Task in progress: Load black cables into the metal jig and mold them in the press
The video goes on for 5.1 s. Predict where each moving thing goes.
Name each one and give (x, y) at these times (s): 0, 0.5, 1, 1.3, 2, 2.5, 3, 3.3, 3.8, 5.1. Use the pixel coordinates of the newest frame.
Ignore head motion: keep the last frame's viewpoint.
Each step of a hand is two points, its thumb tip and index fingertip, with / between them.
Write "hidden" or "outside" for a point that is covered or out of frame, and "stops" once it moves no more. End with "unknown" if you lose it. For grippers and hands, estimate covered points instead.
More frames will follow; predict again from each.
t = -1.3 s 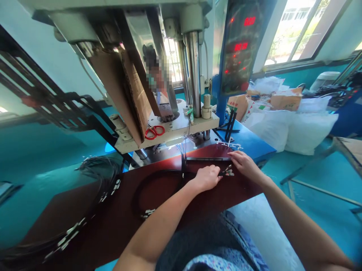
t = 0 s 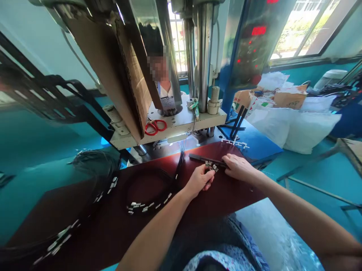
slotted metal jig bar: (208, 160) (221, 165) (216, 159) (219, 158) (214, 160) (212, 160) (215, 161) (213, 161) (215, 161) (217, 160)
bunch of black cables with metal plugs: (199, 181) (203, 183) (203, 183) (199, 177) (200, 179) (194, 173) (198, 176) stops
left hand: (217, 170)/(212, 173) (223, 178)/(219, 183) (220, 179)/(218, 183) (217, 170)/(215, 175) (218, 177)/(215, 181) (211, 163)/(208, 169) (213, 168)/(210, 173) (218, 171)/(212, 175) (219, 170)/(214, 173) (213, 165)/(211, 167)
right hand: (229, 168)/(225, 166) (225, 164)/(221, 173) (220, 167)/(220, 176) (223, 166)/(219, 171) (220, 168)/(214, 163) (219, 169)/(214, 164) (221, 169)/(215, 164) (220, 168)/(214, 163) (221, 168)/(215, 163) (223, 168)/(217, 164)

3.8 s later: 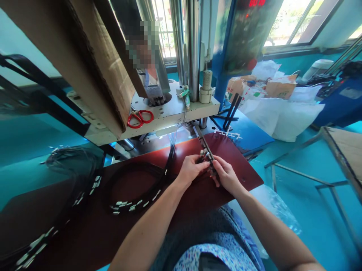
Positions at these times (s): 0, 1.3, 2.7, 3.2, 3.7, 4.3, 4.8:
bunch of black cables with metal plugs: (193, 167) (193, 168) (190, 168) (188, 171) stops
left hand: (211, 162)/(206, 165) (205, 157)/(203, 160) (200, 150)/(198, 151) (202, 154)/(196, 159) (202, 155)/(197, 160) (196, 149)/(193, 158) (194, 148)/(193, 157)

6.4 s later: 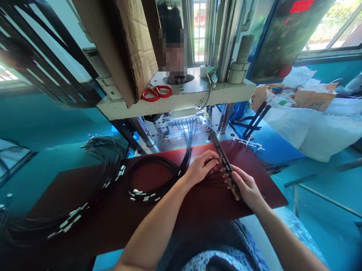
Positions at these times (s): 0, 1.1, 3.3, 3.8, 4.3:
slotted metal jig bar: (225, 163) (223, 163) (223, 170) stops
slotted metal jig bar: (184, 122) (184, 122) hidden (194, 130) (238, 144)
bunch of black cables with metal plugs: (204, 176) (204, 176) (176, 174) stops
bunch of black cables with molded plugs: (186, 160) (186, 160) (180, 143) (201, 169) (198, 204)
left hand: (218, 161)/(219, 158) (213, 151)/(211, 156) (187, 129)/(190, 130) (210, 152)/(212, 155) (212, 187)/(216, 192)

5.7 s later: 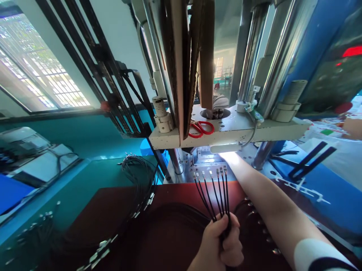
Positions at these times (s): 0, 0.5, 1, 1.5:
bunch of black cables with molded plugs: (223, 230) (225, 231) outside outside
left hand: (226, 215)/(235, 224) (228, 217)/(237, 226) outside outside

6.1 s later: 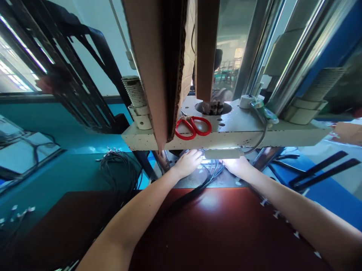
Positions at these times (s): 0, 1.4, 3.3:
left hand: (199, 163)/(201, 161) (204, 162)/(213, 155) (195, 162)/(202, 149)

